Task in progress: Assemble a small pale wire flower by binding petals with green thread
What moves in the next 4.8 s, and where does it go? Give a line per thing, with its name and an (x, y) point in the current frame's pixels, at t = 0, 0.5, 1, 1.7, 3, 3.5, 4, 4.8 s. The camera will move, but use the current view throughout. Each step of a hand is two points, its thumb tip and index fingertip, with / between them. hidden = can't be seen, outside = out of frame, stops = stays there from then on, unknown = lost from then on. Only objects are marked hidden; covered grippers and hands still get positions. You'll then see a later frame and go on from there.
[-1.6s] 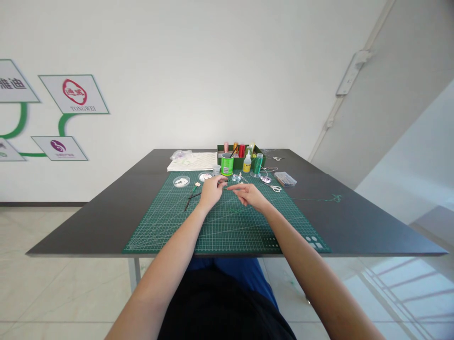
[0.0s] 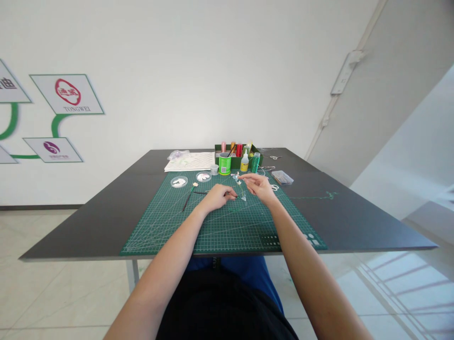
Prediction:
pale wire flower on a dark stem: (243, 197) (244, 198) (243, 194) (236, 180) (224, 177) (226, 181) (231, 187) (237, 196)
left hand: (234, 198)/(237, 198) (235, 198)/(238, 199) (235, 195)/(237, 195) (229, 185)/(232, 181) (218, 182)/(222, 179) (220, 185)/(223, 183) (223, 190)/(226, 190) (229, 196)/(232, 196)
right hand: (243, 179)/(238, 179) (242, 180)/(238, 180) (240, 185)/(236, 186) (237, 189)/(233, 190) (234, 197)/(230, 198) (236, 196)/(229, 197) (239, 193)/(233, 194) (240, 188)/(233, 183)

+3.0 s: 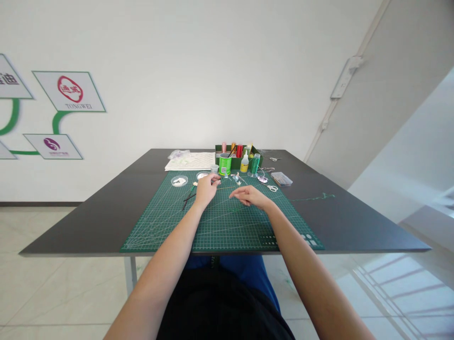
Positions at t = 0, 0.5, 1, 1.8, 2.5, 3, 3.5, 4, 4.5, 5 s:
pale wire flower on a dark stem: (224, 177) (226, 181) (231, 187) (237, 196) (240, 196) (241, 193) (240, 189) (238, 184) (232, 178) (230, 176)
left hand: (218, 182)/(222, 179) (220, 184)/(223, 183) (223, 190)/(226, 190) (228, 195)/(232, 196) (232, 197)/(234, 197) (233, 193)/(234, 192) (232, 191)/(236, 188) (229, 188)/(233, 187) (223, 184)/(227, 181) (223, 182)/(226, 179)
right hand: (234, 196)/(229, 198) (235, 196)/(229, 197) (238, 193)/(233, 193) (240, 188)/(233, 183) (239, 188)/(233, 185) (239, 193)/(232, 188) (241, 195)/(233, 189) (237, 193)/(232, 193) (238, 191)/(232, 188) (246, 185)/(243, 181)

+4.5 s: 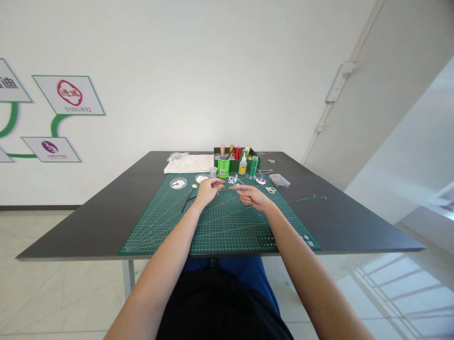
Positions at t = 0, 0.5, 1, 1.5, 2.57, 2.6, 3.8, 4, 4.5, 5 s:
pale wire flower on a dark stem: (231, 180) (228, 178) (227, 175) (230, 178) (230, 180) (230, 180) (230, 189) (230, 191) (234, 197) (237, 200)
left hand: (222, 186)/(226, 183) (222, 184)/(224, 181) (221, 183)/(223, 179) (224, 185)/(225, 181) (222, 186)/(225, 183) (222, 186)/(225, 183) (222, 192)/(227, 192) (223, 193)/(228, 193) (226, 198)/(229, 197) (228, 200)/(232, 200)
right hand: (237, 192)/(230, 190) (245, 187)/(241, 183) (249, 188)/(248, 183) (238, 186)/(235, 181) (229, 193)/(223, 190) (229, 193)/(224, 190) (230, 196)/(225, 198) (230, 194)/(226, 196) (233, 188)/(228, 190) (236, 185)/(231, 186)

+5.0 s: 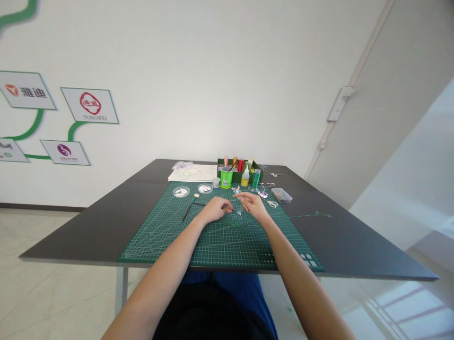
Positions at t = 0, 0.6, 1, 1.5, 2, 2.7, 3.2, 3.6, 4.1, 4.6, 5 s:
pale wire flower on a dark stem: (239, 212) (242, 212) (241, 208) (240, 203) (239, 201) (237, 197) (235, 195) (233, 193) (232, 191) (227, 186) (225, 185)
left hand: (230, 211)/(233, 212) (234, 212)/(234, 212) (234, 209)/(234, 209) (233, 205)/(232, 203) (232, 203)/(235, 202) (228, 201)/(231, 199) (227, 199)/(229, 197) (225, 198)/(228, 196) (225, 197)/(227, 194) (223, 194)/(224, 190) (220, 190)/(221, 187)
right hand: (239, 197)/(233, 197) (239, 199)/(234, 199) (237, 201)/(233, 202) (237, 204)/(232, 204) (235, 205)/(232, 205) (234, 206)/(230, 206) (234, 206)/(229, 208) (234, 207)/(229, 208) (239, 198)/(234, 196) (243, 199)/(243, 198) (246, 198)/(247, 198)

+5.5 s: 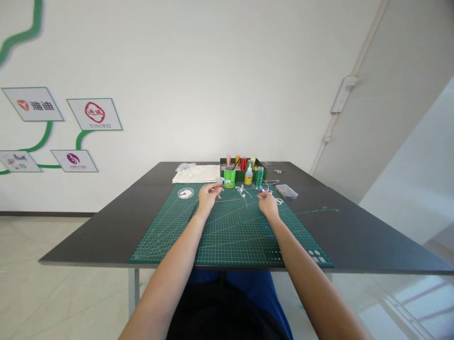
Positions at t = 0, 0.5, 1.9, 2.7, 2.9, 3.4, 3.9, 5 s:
pale wire flower on a dark stem: (227, 183) (228, 184) (237, 191) stops
left hand: (221, 189)/(222, 185) (223, 189)/(224, 186) (230, 197)/(233, 193) stops
right hand: (260, 198)/(257, 197) (261, 199)/(260, 193) (235, 206)/(230, 198) (237, 203)/(232, 198) stops

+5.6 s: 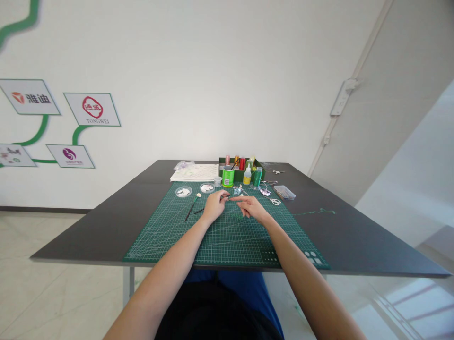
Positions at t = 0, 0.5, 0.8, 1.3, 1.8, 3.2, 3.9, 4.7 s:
pale wire flower on a dark stem: (236, 192) (235, 195) (236, 200) (240, 204) (242, 209) (245, 201) (243, 198) (238, 193)
left hand: (226, 199)/(231, 196) (225, 200)/(230, 198) (227, 202)/(233, 201) (230, 205)/(235, 205) (233, 208)/(238, 209) (235, 206)/(238, 203) (233, 201)/(238, 199) (228, 198)/(233, 194)
right hand: (236, 204)/(230, 201) (236, 203)/(230, 203) (237, 200)/(232, 201) (241, 196)/(237, 196) (242, 194)/(238, 195) (242, 200)/(238, 200) (239, 204)/(236, 203) (237, 205)/(232, 205)

